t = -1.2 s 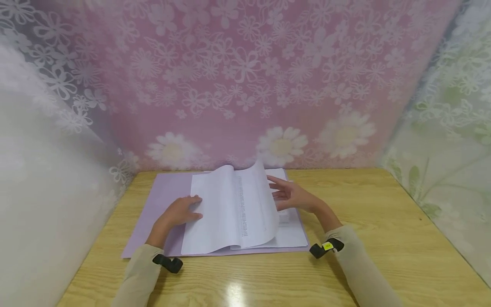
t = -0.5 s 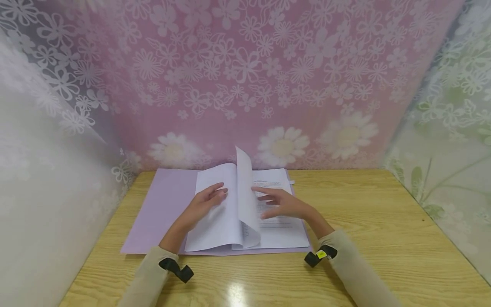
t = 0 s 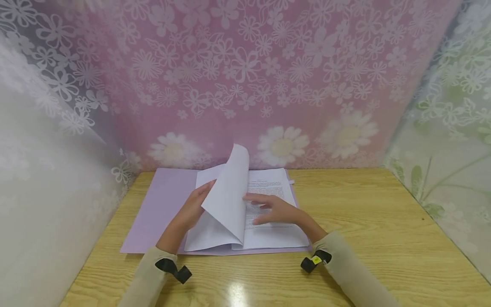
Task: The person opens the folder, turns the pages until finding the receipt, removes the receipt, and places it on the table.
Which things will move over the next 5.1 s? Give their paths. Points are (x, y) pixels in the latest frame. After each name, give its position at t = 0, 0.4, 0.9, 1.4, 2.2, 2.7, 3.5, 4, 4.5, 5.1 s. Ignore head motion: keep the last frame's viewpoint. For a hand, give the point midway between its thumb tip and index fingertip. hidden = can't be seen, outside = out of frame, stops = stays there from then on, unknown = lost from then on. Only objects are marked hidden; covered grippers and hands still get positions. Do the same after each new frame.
white printed page: (230, 194) (220, 194) (215, 203) (215, 209) stops
left hand: (223, 181) (214, 180) (201, 200) (204, 210) (209, 210) stops
right hand: (253, 209) (248, 214) (243, 213) (242, 214) (243, 209) (269, 178) (289, 176) (289, 176) (289, 173) (286, 172)

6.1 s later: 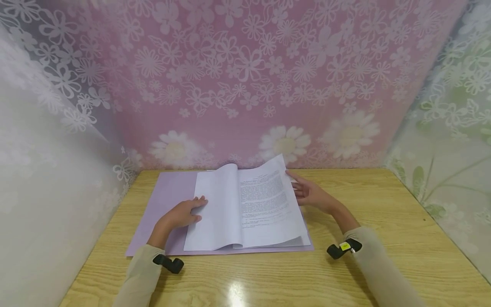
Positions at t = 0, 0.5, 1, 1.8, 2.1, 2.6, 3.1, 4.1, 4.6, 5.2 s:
white page with text paragraphs: (269, 204) (267, 202) (260, 204) (257, 203) (254, 200) (247, 200) (234, 202) (217, 206) stops
right hand: (293, 186) (289, 186) (277, 189) (269, 197) (266, 201) (262, 207) (257, 213) (248, 220) (245, 221) (248, 213)

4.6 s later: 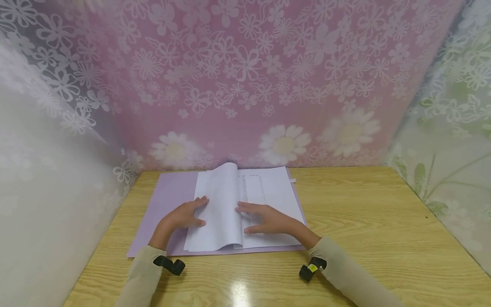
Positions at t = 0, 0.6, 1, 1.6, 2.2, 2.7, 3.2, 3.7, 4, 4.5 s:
right hand: (245, 221) (248, 213) (266, 180) (287, 171) (289, 177) (285, 174) (286, 173) (285, 170) (286, 168) (288, 173)

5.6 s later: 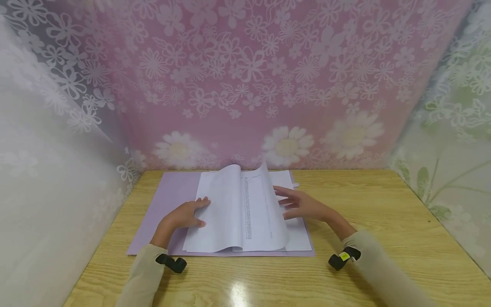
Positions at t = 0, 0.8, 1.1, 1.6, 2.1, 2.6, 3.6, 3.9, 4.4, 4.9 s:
white page with printed chart: (264, 209) (250, 203) (242, 203) (231, 202) (219, 205) (217, 210) stops
white page with printed chart: (297, 232) (297, 232) (297, 232) (297, 232) (297, 232) (297, 232) (297, 232) (297, 232) (297, 232) (269, 209)
left hand: (213, 213) (213, 212) (214, 203) (220, 191) (209, 201) (207, 210) unknown
right hand: (282, 201) (265, 205) (261, 208) (256, 211) (249, 217) (247, 219) (257, 194) (280, 178) (292, 176) (292, 176)

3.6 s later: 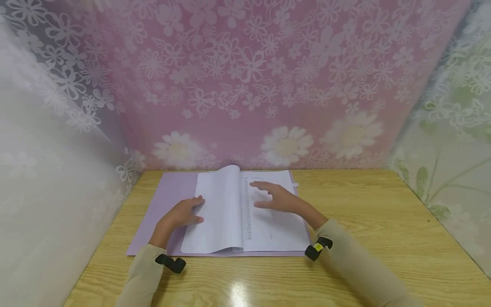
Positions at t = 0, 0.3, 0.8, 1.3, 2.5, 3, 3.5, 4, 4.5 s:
white page with printed chart: (271, 211) (271, 211) (271, 211) (271, 210) (271, 207) (271, 207) (269, 208) (266, 208) (260, 204)
right hand: (257, 194) (279, 178) (292, 176) (291, 176) (295, 175) (293, 184) (289, 191) (278, 197) (270, 201)

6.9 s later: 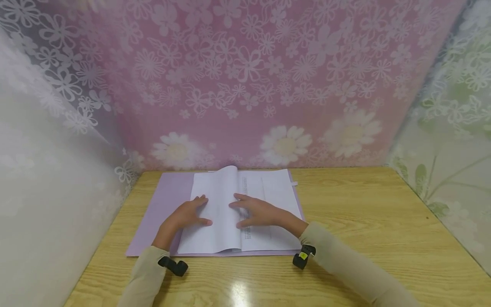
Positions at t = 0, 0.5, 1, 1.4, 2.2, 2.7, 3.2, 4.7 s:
right hand: (238, 216) (248, 198) (276, 173) (287, 175) (290, 178) (288, 173) (289, 172) (277, 200)

